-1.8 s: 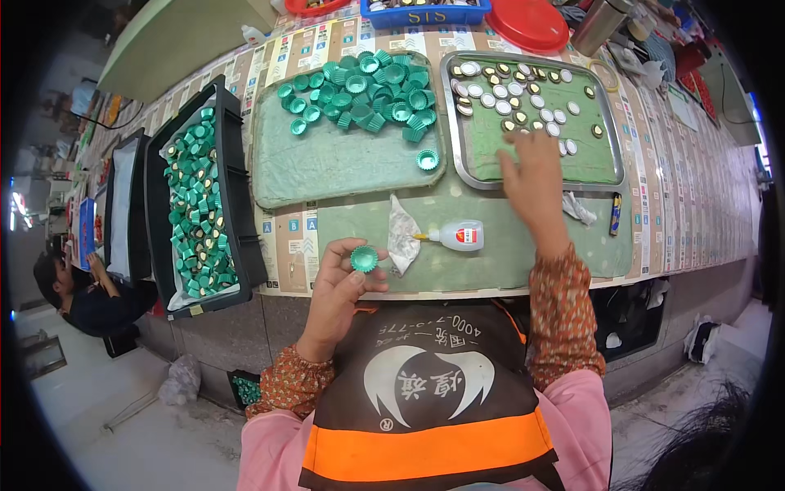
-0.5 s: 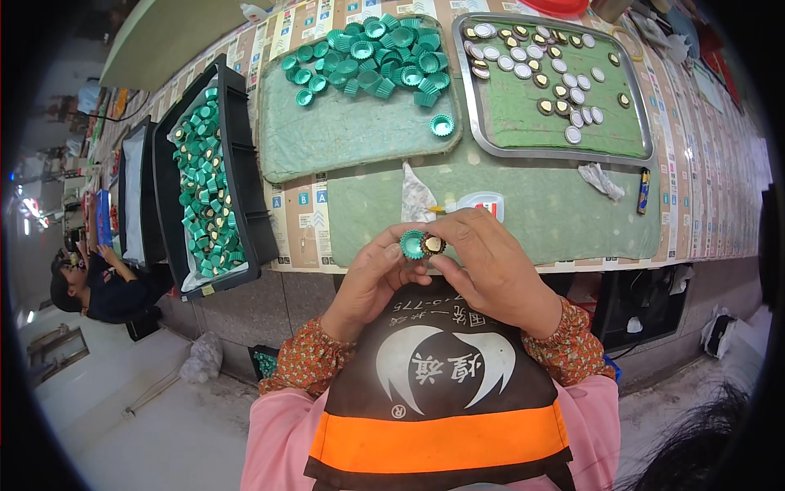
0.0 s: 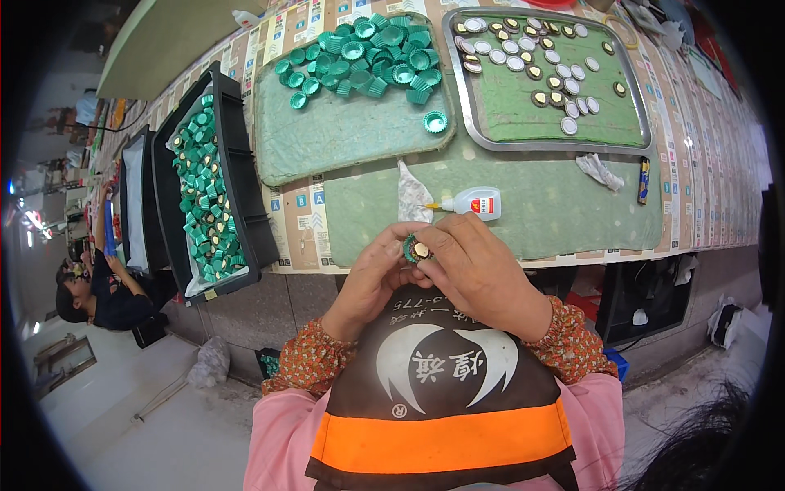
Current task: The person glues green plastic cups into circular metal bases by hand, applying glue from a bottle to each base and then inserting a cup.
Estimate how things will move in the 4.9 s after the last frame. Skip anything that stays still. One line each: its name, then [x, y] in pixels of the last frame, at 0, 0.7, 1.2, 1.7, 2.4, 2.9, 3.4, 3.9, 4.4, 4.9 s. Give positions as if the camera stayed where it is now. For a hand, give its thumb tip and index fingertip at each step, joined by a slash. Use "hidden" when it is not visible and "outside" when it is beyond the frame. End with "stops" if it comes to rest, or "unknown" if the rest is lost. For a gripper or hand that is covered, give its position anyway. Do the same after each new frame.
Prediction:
white glue bottle with yellow nozzle: [475, 204] [475, 204] [475, 204] [475, 204] [475, 204] [475, 204] [475, 204] [475, 204] [465, 204] [497, 200]
green fluted plastic cup: [411, 248] [411, 244] [412, 251] [414, 254] [410, 259] [420, 258] [417, 266] [201, 212] hidden hidden
round brown and gold disc: [421, 250] [438, 240] [421, 254] [423, 256] [415, 262] [420, 262] hidden hidden hidden hidden
green fluted plastic cup: [434, 122] [434, 122] [434, 122] [434, 122] [434, 122] [434, 122] [434, 122] [434, 122] [435, 121] [452, 203]
left hand: [397, 238]/[426, 229] [397, 246]/[418, 227] [407, 256]/[420, 233] [409, 258]/[425, 234] [416, 263]/[425, 244] [416, 262]/[415, 246] [414, 274]/[410, 259] [197, 222]/[212, 198] [428, 125]/[427, 108] [449, 204]/[449, 184]
right hand: [433, 271]/[423, 230] [445, 256]/[444, 223] [434, 271]/[424, 234] [434, 274]/[426, 238] [427, 280]/[424, 259] [431, 269]/[437, 252] [420, 274]/[432, 267] [474, 232]/[477, 221] [481, 222]/[471, 185] [471, 210]/[484, 186]

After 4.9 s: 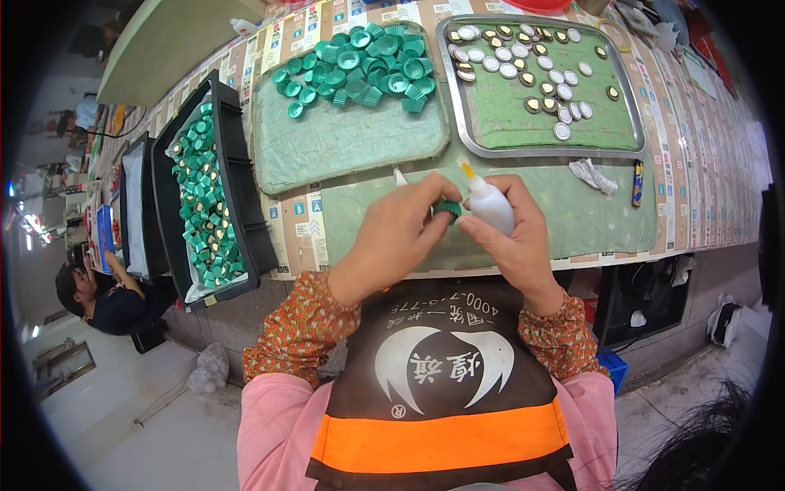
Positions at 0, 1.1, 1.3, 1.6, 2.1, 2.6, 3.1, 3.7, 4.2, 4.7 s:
white glue bottle with yellow nozzle: [489, 207] [475, 268] [470, 280] [457, 283] [452, 285] [455, 281] [463, 253] [448, 233] [455, 225] [455, 225]
green fluted plastic cup: [446, 211] [403, 240] [403, 242] [405, 246] [409, 248] [405, 249] [383, 251] [377, 250] [376, 243] [397, 240]
left hand: [444, 212]/[444, 192] [385, 239]/[415, 218] [383, 242]/[412, 221] [389, 246]/[415, 224] [398, 253]/[417, 227] [392, 250]/[413, 237] [385, 260]/[380, 237] [382, 265]/[367, 241] [379, 259]/[365, 230] [393, 252]/[389, 223]
right hand: [465, 217]/[478, 194] [458, 278]/[467, 243] [451, 290]/[460, 258] [441, 288]/[448, 269] [438, 288]/[444, 271] [442, 282]/[452, 264] [453, 250]/[461, 236] [454, 234]/[457, 212] [526, 178]/[530, 161] [565, 132]/[572, 128]

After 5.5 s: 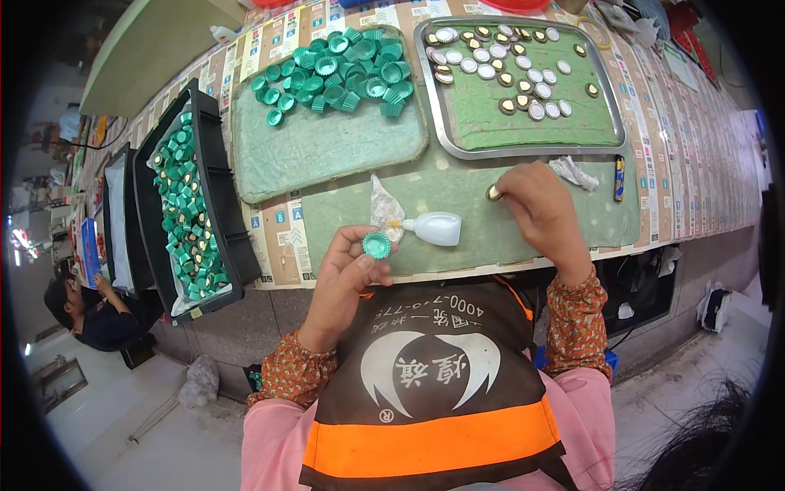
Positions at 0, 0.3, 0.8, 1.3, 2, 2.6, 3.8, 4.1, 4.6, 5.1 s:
white glue bottle with yellow nozzle: [435, 228] [435, 228] [435, 228] [435, 228] [435, 228] [435, 228] [435, 228] [421, 230] [420, 233] [427, 229]
green fluted plastic cup: [377, 245] [387, 247] [385, 249] [391, 257] [393, 265] [390, 268] hidden hidden hidden hidden
round brown and gold disc with white back: [494, 193] [486, 208] [486, 207] [408, 263] [401, 267] [395, 271] hidden hidden hidden hidden
pile of green plastic cups: [337, 74] [337, 74] [337, 74] [337, 74] [337, 74] [337, 74] [337, 74] [337, 74] [340, 75] [340, 104]
left hand: [369, 254]/[372, 230] [374, 251]/[387, 234] [372, 252]/[386, 231] [379, 261]/[396, 238] [388, 269]/[404, 244] [399, 272]/[405, 250] [173, 241]/[183, 213] [281, 116]/[273, 94] [365, 73]/[353, 47] [350, 119]/[348, 97]
right hand: [515, 198]/[507, 188] [515, 204]/[508, 192] [488, 218]/[495, 196] [421, 276]/[413, 246] [418, 285]/[406, 249] [413, 286]/[406, 262] [455, 242]/[456, 230] [433, 243]/[430, 205] [429, 247]/[420, 211] [438, 243]/[428, 207]

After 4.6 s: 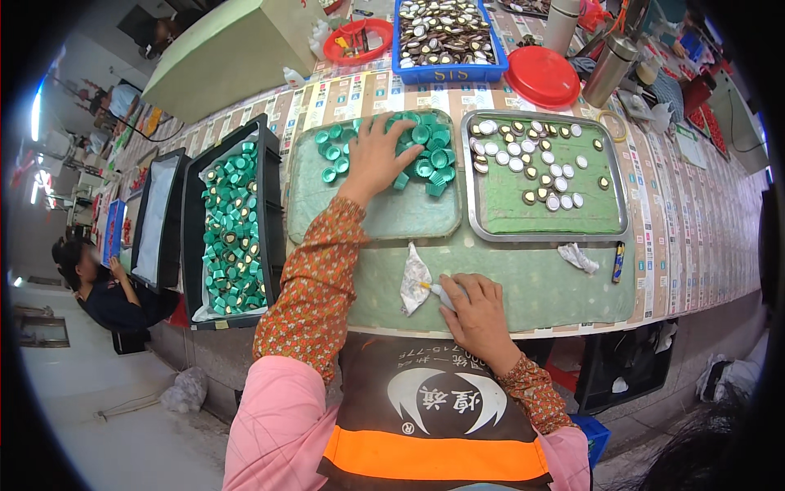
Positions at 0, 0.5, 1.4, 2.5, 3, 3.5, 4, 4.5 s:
white glue bottle with yellow nozzle: [444, 295] [450, 293] [487, 291] [493, 290] [472, 301] [473, 295] [472, 337] [464, 339]
green fluted plastic cup: hidden hidden [443, 280] [466, 302] [451, 314] [435, 299] [427, 302] [429, 307]
pile of green plastic cups: [395, 147] [394, 175] [385, 178] stops
left hand: [417, 150]/[410, 124] [400, 190]/[402, 171] [439, 268]/[435, 261] [438, 303]/[444, 275] [447, 317]/[456, 301] [426, 300]/[445, 291] [411, 295]/[438, 286] [416, 303]/[439, 290]
right hand: [448, 308]/[445, 277] [456, 307]/[453, 275] [468, 298]/[477, 283] [473, 296]/[488, 286] [460, 308]/[473, 293] [462, 307]/[471, 287] [454, 346]/[466, 319] [451, 345]/[460, 325]

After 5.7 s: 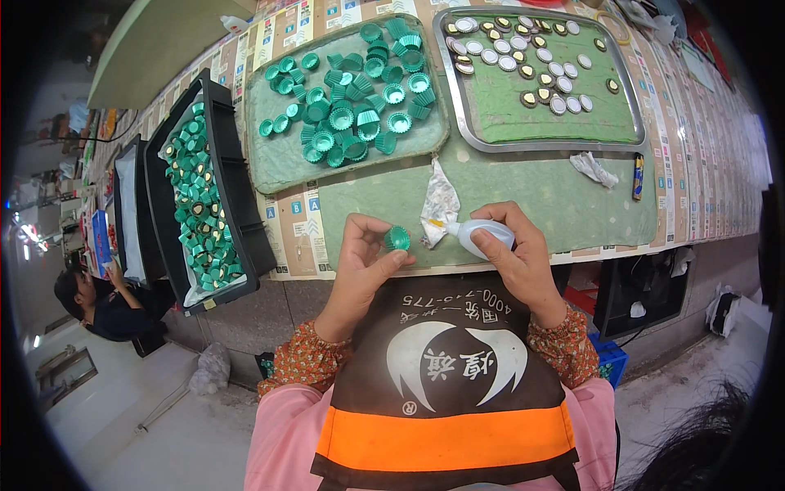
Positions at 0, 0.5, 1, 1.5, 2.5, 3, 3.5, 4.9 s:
white glue bottle with yellow nozzle: [483, 237] [482, 224] [481, 215] [489, 214] stops
green fluted plastic cup: [396, 239] [391, 236] [384, 227] [400, 225] [415, 224] [425, 234] [426, 242] [426, 248]
round brown and gold disc: [529, 99] [529, 99] [529, 99] [528, 99] [533, 188] [444, 243] [438, 246] [428, 253]
left hand: [403, 250]/[388, 226] [401, 254]/[390, 208] [395, 243]/[390, 204] [399, 237]/[401, 201] [405, 226]/[422, 203] [417, 241]/[433, 213] [422, 251]/[436, 221] [427, 254]/[427, 237]
right hand: [477, 235]/[479, 219] [480, 222]/[479, 206] [497, 196]/[504, 176] [533, 108]/[533, 90] [535, 201]/[541, 180] [448, 259]/[450, 226] [443, 262]/[445, 231] [433, 260]/[448, 253]

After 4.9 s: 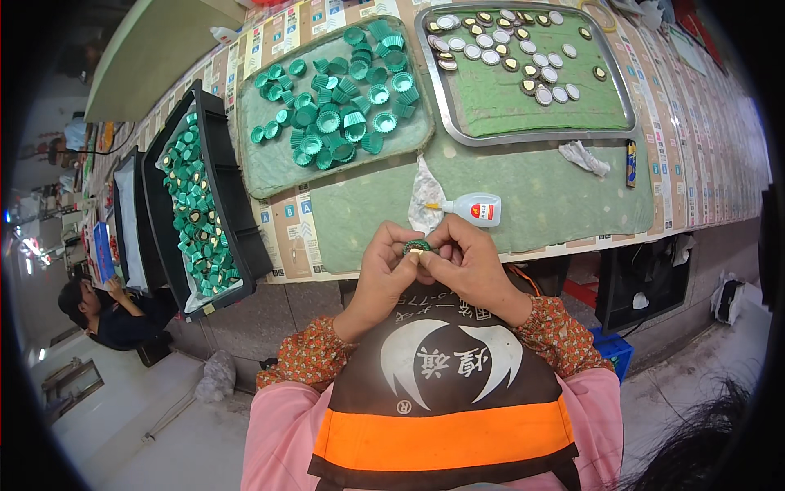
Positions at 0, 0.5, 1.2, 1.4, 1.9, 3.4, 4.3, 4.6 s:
white glue bottle with yellow nozzle: [476, 210] [471, 210] [481, 211] [471, 205] [464, 213] [458, 269] [478, 231] [473, 225]
green fluted plastic cup: [372, 144] [372, 144] [364, 144] [393, 178] [434, 232] [410, 233] [399, 234] [391, 232]
left hand: [418, 252]/[418, 235] [188, 227]/[196, 200] [362, 145]/[357, 135] [389, 178]/[382, 164] [431, 251]/[435, 213] [399, 238]/[418, 210] [390, 235]/[398, 223] [392, 246]/[388, 216]
right hand: [424, 257]/[439, 250] [481, 223]/[485, 202] [479, 222]/[479, 193] [450, 217]/[456, 196] [440, 226]/[448, 212] [442, 274]/[452, 255] [462, 234]/[476, 216] [466, 227]/[472, 212]

